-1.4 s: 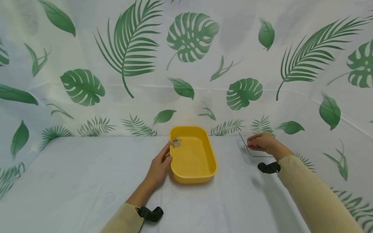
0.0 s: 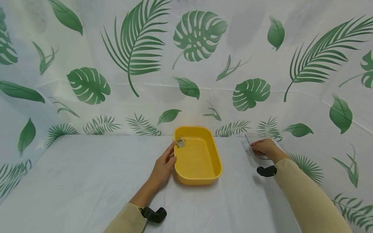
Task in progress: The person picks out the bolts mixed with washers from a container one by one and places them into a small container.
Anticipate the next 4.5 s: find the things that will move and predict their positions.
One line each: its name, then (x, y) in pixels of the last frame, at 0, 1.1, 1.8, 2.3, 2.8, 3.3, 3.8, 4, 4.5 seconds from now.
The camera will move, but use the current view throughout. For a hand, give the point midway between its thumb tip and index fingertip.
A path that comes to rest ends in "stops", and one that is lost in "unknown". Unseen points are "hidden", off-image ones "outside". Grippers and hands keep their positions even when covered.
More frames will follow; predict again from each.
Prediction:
right hand: (258, 147) (255, 134) (215, 134) (194, 138) (187, 142) (184, 143) stops

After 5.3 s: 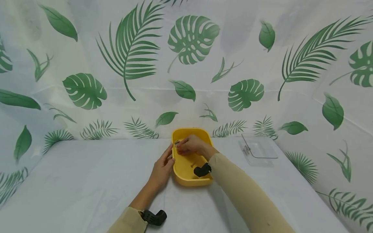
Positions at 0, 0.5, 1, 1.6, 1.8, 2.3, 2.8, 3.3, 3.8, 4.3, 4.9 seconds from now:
small metal bolt: (193, 165) (193, 165) (193, 165) (193, 165) (193, 165) (192, 167) (192, 170) (191, 172) (178, 175) hidden hidden
right hand: (184, 147) (190, 149) (197, 154) (198, 152) (199, 149) (202, 152) (200, 154) (199, 154) (190, 157) (184, 158) (182, 160)

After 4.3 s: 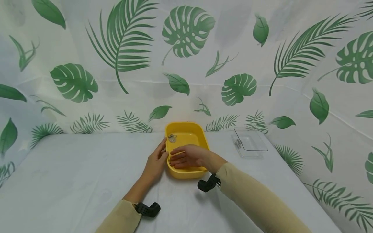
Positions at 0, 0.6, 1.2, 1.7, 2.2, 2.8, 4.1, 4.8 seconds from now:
small metal bolt: hidden hidden hidden hidden (172, 160) (190, 147) (244, 138) (245, 142)
right hand: (178, 152) (176, 154) (175, 156) (176, 157) (177, 156) (195, 143) (248, 133) (249, 138)

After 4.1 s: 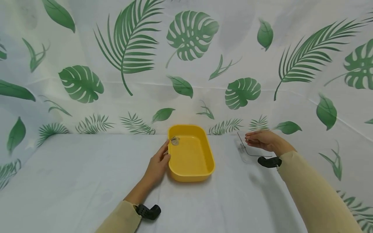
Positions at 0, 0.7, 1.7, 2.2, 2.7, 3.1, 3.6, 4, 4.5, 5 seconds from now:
right hand: (251, 137) (252, 142) (250, 146) (252, 144) (248, 133) (231, 129) (199, 131) (188, 134) (185, 134) (184, 133)

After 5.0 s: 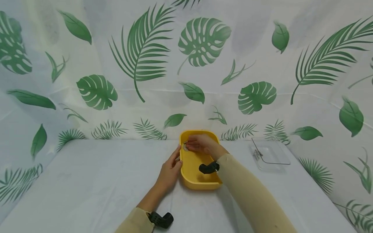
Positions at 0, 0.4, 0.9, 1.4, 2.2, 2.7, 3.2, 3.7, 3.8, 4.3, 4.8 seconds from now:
small metal bolt: (185, 144) (188, 143) (183, 146) (183, 146) (197, 141) (213, 136) (232, 137) (252, 141) (255, 140) (262, 144) (262, 151)
right hand: (195, 138) (198, 139) (191, 141) (189, 146) (202, 141) (218, 137) (237, 136) (256, 140) (260, 140) (265, 144) (266, 151)

